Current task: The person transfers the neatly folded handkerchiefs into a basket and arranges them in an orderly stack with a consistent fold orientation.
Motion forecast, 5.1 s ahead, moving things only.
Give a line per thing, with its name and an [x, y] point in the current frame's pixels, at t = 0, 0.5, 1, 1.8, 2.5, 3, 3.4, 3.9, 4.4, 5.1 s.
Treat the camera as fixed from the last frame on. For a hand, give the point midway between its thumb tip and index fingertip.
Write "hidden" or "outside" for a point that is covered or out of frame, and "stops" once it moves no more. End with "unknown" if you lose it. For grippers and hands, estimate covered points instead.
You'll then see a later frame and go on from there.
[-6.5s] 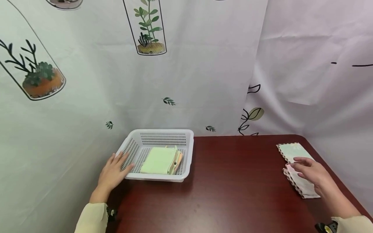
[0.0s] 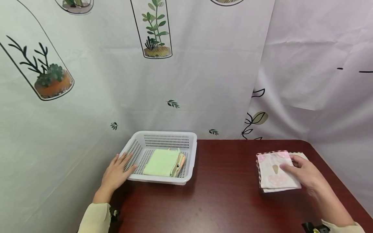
pink and white folded handkerchief: [277, 171] [268, 170] [262, 168] [252, 164] [241, 160] [233, 157] [229, 155] [222, 155] [215, 154] [203, 152]
right hand: [282, 164] [273, 162] [265, 161] [255, 157] [244, 153] [236, 148] [231, 147] [225, 147] [217, 147] [204, 144]

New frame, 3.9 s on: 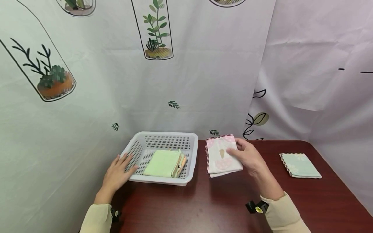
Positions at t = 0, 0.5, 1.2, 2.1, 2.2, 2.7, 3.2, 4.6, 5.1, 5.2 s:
pink and white folded handkerchief: [223, 155] [216, 155] [204, 153] [188, 152] [186, 152] [178, 151] [169, 151] [158, 159] stops
right hand: [226, 147] [218, 147] [205, 145] [190, 145] [188, 145] [181, 144] [172, 144] [160, 153] [165, 155] [167, 155]

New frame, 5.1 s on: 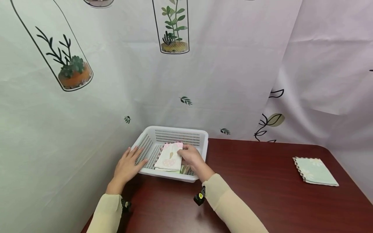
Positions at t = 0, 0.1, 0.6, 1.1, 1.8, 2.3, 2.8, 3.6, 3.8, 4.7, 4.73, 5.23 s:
right hand: [175, 151] [177, 151] [185, 149] [192, 149] [210, 147] [220, 146] [230, 147] [244, 147] [247, 148] [266, 150] [267, 151] [277, 155]

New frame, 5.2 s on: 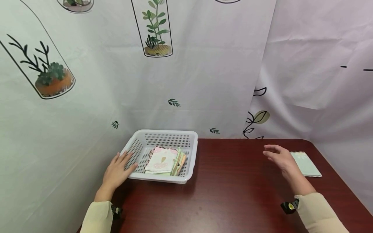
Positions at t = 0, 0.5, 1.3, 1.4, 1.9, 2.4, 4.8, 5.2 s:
mint floral folded handkerchief: [304, 164] [304, 164] [304, 164] [304, 164] [304, 164] [304, 164] hidden [295, 155]
right hand: [263, 151] [271, 152] [283, 152] [285, 152] [295, 152] [303, 152] unknown

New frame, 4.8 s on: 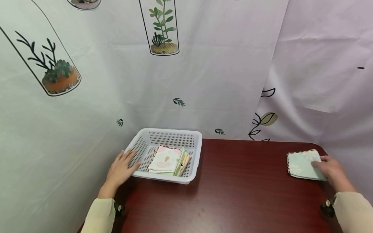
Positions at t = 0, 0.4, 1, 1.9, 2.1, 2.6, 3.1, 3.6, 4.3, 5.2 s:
mint floral folded handkerchief: hidden [305, 162] [301, 160] [297, 162] [294, 162] [288, 162] [279, 161] [273, 160] [260, 159] [241, 156]

